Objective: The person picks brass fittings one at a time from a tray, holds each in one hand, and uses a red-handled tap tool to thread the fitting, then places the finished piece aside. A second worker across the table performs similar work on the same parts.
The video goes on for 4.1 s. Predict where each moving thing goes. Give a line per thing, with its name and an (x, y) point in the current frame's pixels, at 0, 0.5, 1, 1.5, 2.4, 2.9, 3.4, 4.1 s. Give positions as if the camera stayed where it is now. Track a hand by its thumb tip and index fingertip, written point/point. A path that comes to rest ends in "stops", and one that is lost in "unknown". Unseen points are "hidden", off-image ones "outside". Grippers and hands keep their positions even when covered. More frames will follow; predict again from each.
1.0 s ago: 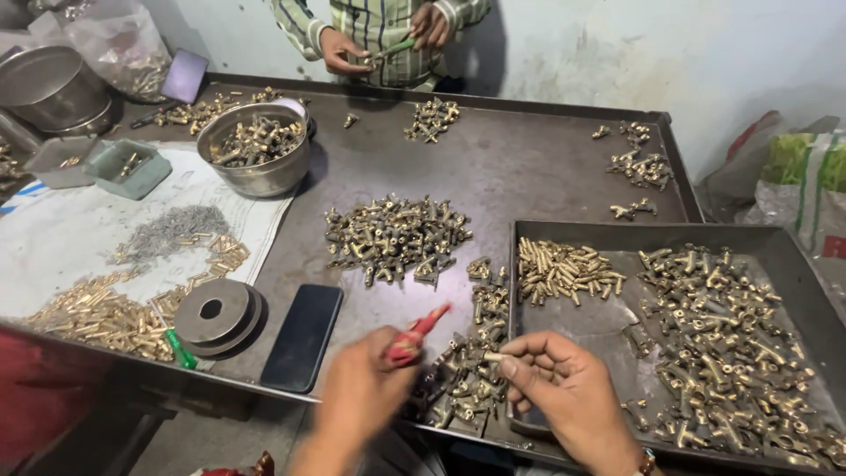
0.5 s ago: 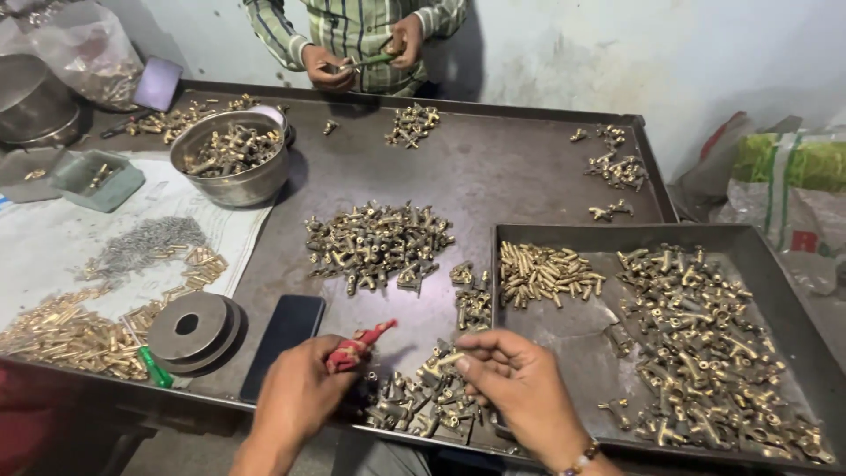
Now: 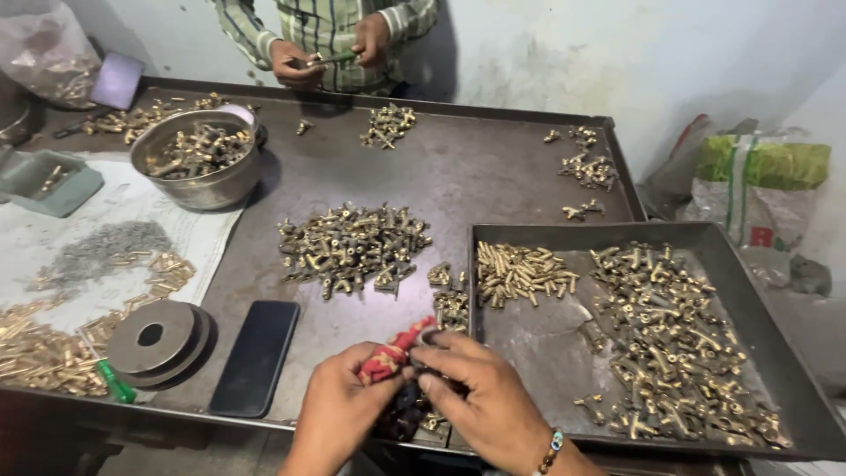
red-handled tap tool: (393, 354) (349, 267) (484, 331) (469, 366) (383, 351) (417, 362) (338, 272) (347, 267)
left hand: (406, 377)/(399, 367) (354, 286)/(338, 274) (478, 338)/(460, 323) (479, 384)/(459, 380) (381, 372)/(377, 355) (426, 379)/(416, 365) (355, 285)/(338, 282) (366, 276)/(345, 279)
right hand: (429, 374)/(419, 351) (535, 312)/(547, 301) (498, 348)/(487, 338) (498, 380)/(493, 398) (453, 361)/(448, 352) (453, 370)/(447, 357) (521, 299)/(527, 280) (524, 306)/(525, 300)

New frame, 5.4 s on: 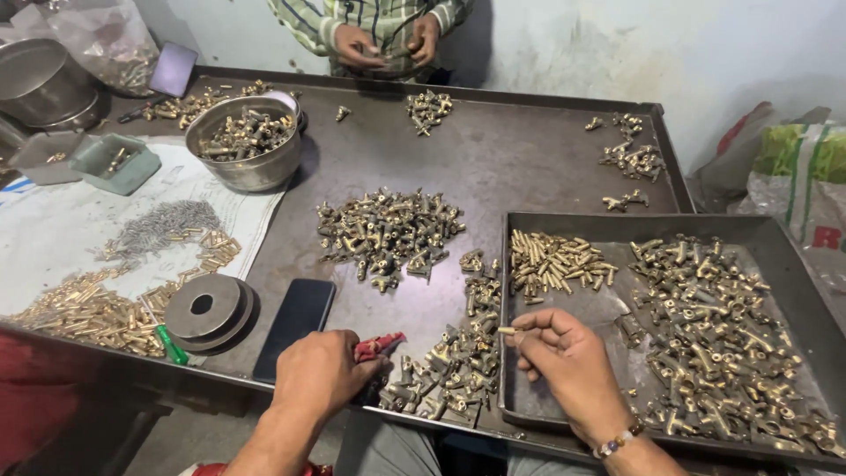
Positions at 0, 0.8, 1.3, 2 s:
red-handled tap tool: (374, 348) (399, 345) (443, 359) (450, 360)
small brass pin: (508, 331) (486, 343) hidden hidden
left hand: (381, 364)/(350, 362) (412, 360)/(395, 344) (454, 375)/(446, 359) (461, 378)/(451, 359)
right hand: (519, 338)/(514, 329) (502, 348)/(495, 334) (490, 358)/(483, 343) (492, 359)/(488, 348)

